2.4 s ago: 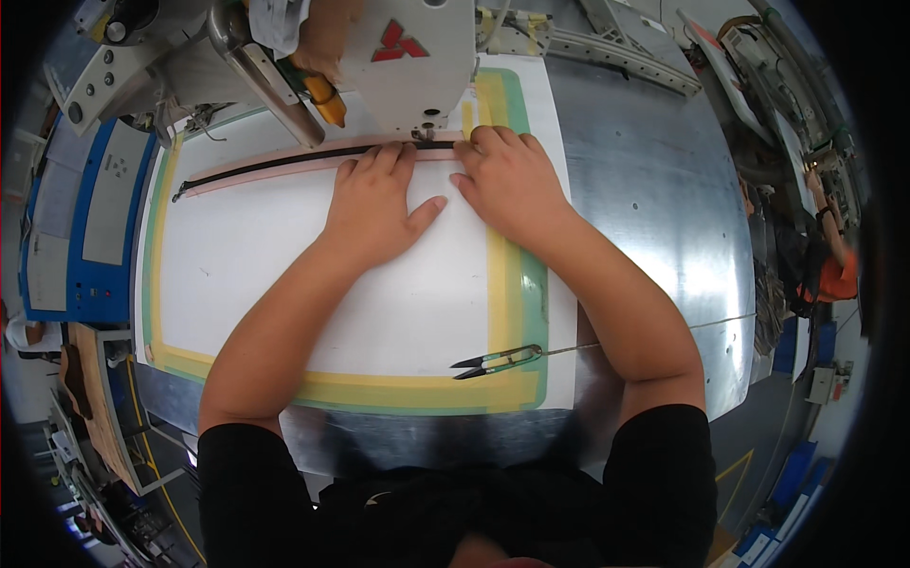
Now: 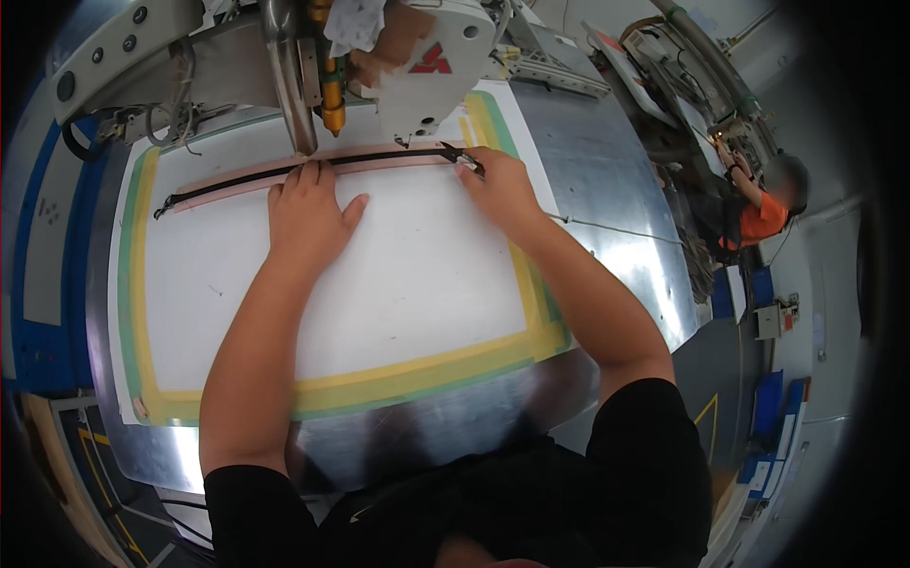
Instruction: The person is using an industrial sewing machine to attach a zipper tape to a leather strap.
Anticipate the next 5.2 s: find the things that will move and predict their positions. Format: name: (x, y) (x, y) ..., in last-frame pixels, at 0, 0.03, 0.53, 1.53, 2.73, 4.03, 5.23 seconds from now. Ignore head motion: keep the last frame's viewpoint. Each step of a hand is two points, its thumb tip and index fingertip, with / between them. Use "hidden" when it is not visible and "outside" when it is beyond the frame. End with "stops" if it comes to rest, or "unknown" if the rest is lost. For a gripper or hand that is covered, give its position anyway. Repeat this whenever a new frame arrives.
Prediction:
black leather strap with metal clasp: (306, 166) (306, 166) (300, 167) (308, 166) (468, 152) (503, 147) (489, 146)
green thread snips on a cord: (464, 159) (461, 158) (460, 154) (452, 178) (478, 184) (433, 208) (423, 204)
left hand: (356, 198)/(327, 169) (356, 199)/(327, 170) (355, 200)/(327, 172) (338, 203)/(315, 174) (328, 203)/(292, 165) (397, 216)/(385, 158) (399, 211)/(382, 156)
right hand: (465, 165)/(469, 154) (462, 167)/(468, 156) (456, 167)/(476, 169) (461, 175)/(448, 162) (494, 175)/(485, 158) (457, 184)/(456, 180) (441, 180)/(429, 159)

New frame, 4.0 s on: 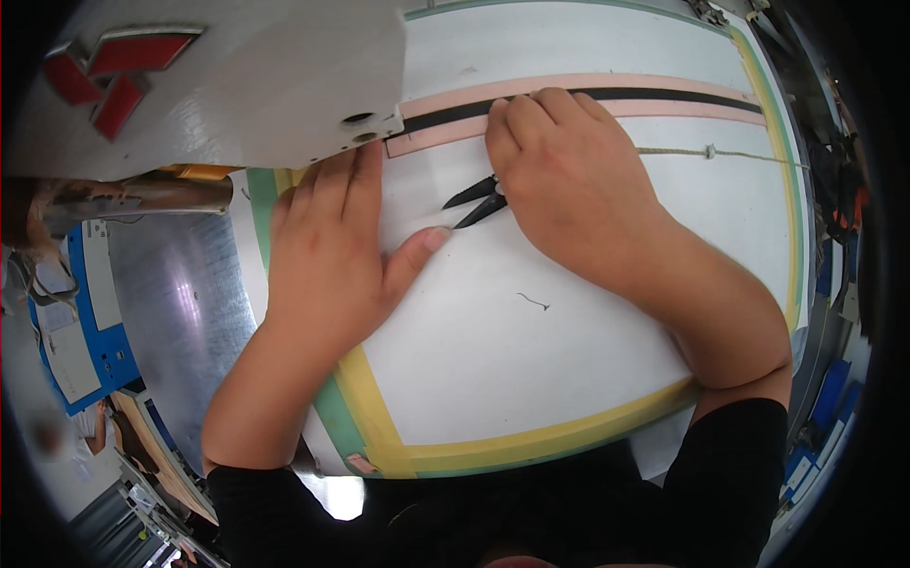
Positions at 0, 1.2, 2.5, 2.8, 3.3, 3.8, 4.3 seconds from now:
black leather strap with metal clasp: (604, 94) (577, 93) (575, 94) (574, 94) (589, 91) (546, 93) (497, 102)
green thread snips on a cord: (483, 199) (463, 200) (464, 207) (464, 201) (465, 191) (575, 148) (520, 162)
left hand: (418, 233)/(376, 141) (423, 219)/(375, 132) (414, 229)/(374, 128) (418, 232)/(374, 132) (435, 219)/(403, 129) (411, 209)/(355, 133) (454, 211)/(388, 125)
right hand: (520, 167)/(518, 156) (489, 164)/(461, 125) (489, 169)/(455, 119) (490, 167)/(458, 122) (495, 156)/(468, 116) (600, 130)/(572, 94) (557, 141)/(527, 101)

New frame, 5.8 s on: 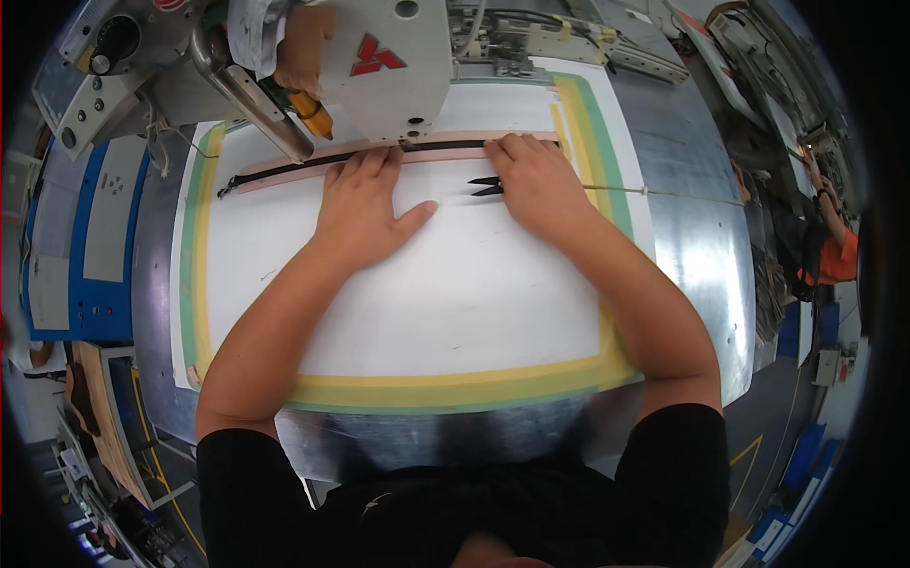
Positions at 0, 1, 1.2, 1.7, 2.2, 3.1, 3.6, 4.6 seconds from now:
black leather strap with metal clasp: (391, 148) (363, 155) (343, 159) (305, 168) (293, 170) (262, 189) (254, 262) (273, 303)
green thread snips on a cord: (491, 186) (497, 185) (492, 186) (475, 198) (474, 205) (433, 197) (437, 214) (370, 215)
left hand: (422, 205)/(393, 149) (441, 208)/(410, 151) (442, 209)/(412, 152) (431, 210)/(402, 153) (352, 216)/(335, 168) (162, 197)/(157, 212) (145, 348)/(151, 372) (175, 404)/(188, 414)
right hand: (512, 173)/(496, 147) (515, 172)/(500, 159) (510, 174)/(493, 157) (486, 184)/(466, 164) (481, 189)/(459, 168) (447, 185)/(438, 179) (439, 212)/(425, 187) (392, 229)/(381, 209)

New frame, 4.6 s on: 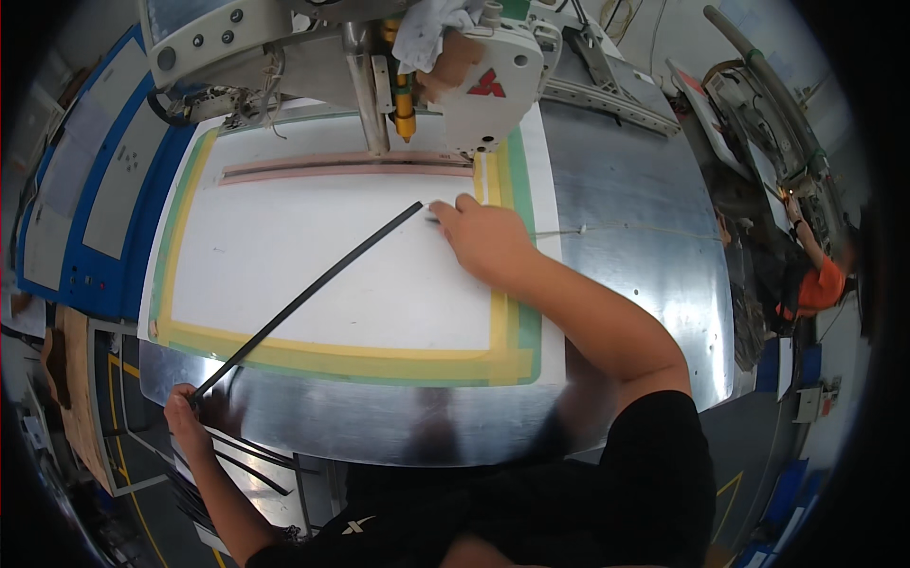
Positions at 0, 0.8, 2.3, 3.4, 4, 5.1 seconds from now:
black leather strap with metal clasp: (301, 298) (536, 333) (568, 310) (541, 297) (466, 290) (195, 414)
green thread snips on a cord: (438, 220) (435, 306) stops
left hand: (179, 388)/(190, 401) (444, 378)/(440, 353) (366, 307)/(374, 337) (225, 248)/(237, 260) (186, 256)/(201, 253) (224, 419)/(233, 421)
right hand: (453, 236)/(441, 218) (653, 289)/(621, 286) (651, 284)/(605, 284) (659, 283)/(624, 272) (663, 293)/(636, 281) (387, 483)/(349, 476)

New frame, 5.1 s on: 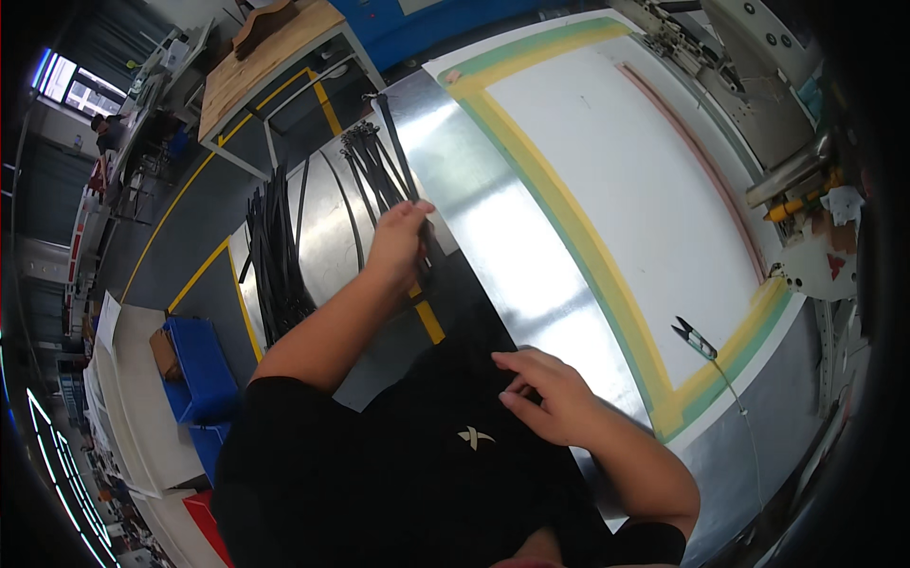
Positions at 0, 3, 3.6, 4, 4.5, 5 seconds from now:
black leather strap with metal clasp: hidden hidden (683, 254) (707, 437) (706, 399) (716, 358)
green thread snips on a cord: (694, 338) (694, 338) (694, 338) (694, 338) (694, 338) (687, 387)
left hand: (426, 202)/(429, 212) (266, 263)/(274, 267) (586, 327)/(615, 319) (666, 351)/(666, 342) (653, 316)/(658, 308) (659, 270)/(664, 264)
right hand: (510, 398)/(493, 361) (506, 412)/(500, 382) (615, 389)/(622, 334) (728, 455)/(718, 442) (728, 452)/(728, 430) (666, 419)/(691, 392)

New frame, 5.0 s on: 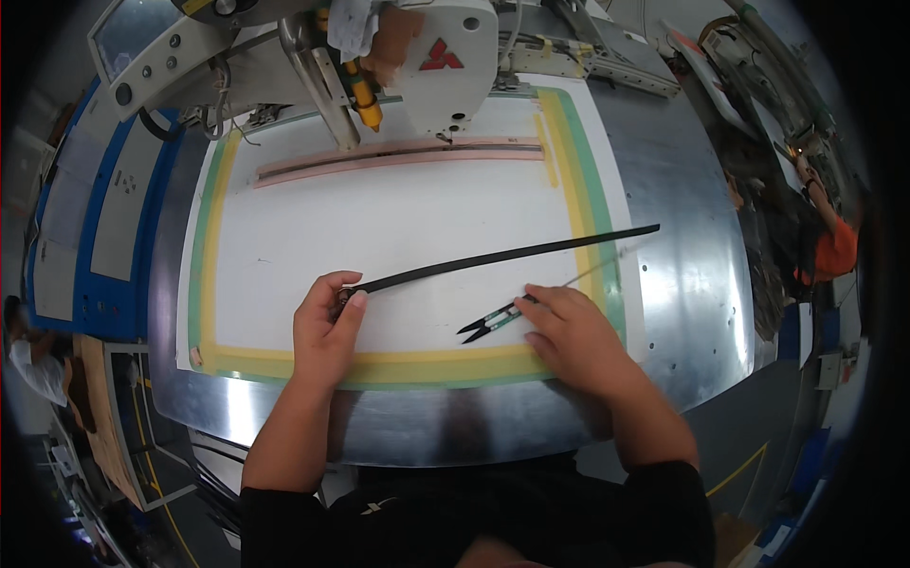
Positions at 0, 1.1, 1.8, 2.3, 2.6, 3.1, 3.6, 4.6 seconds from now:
black leather strap with metal clasp: (498, 257) (544, 243) (481, 161) (482, 159) (507, 154) (499, 156) stops
green thread snips on a cord: (493, 321) (618, 345) stops
left hand: (361, 294)/(361, 282) (440, 282)/(438, 267) (436, 200)/(422, 157) (416, 181)/(439, 159) (412, 181)/(440, 158) (404, 188)/(442, 160) (412, 188)/(446, 159) (412, 187)/(442, 156)
right hand: (530, 338)/(518, 300) (570, 254)/(555, 240) (510, 167)/(498, 159) (516, 165)/(492, 154) (505, 166)/(478, 154) (496, 168)/(478, 162) (492, 169)/(474, 163) (484, 169)/(467, 160)

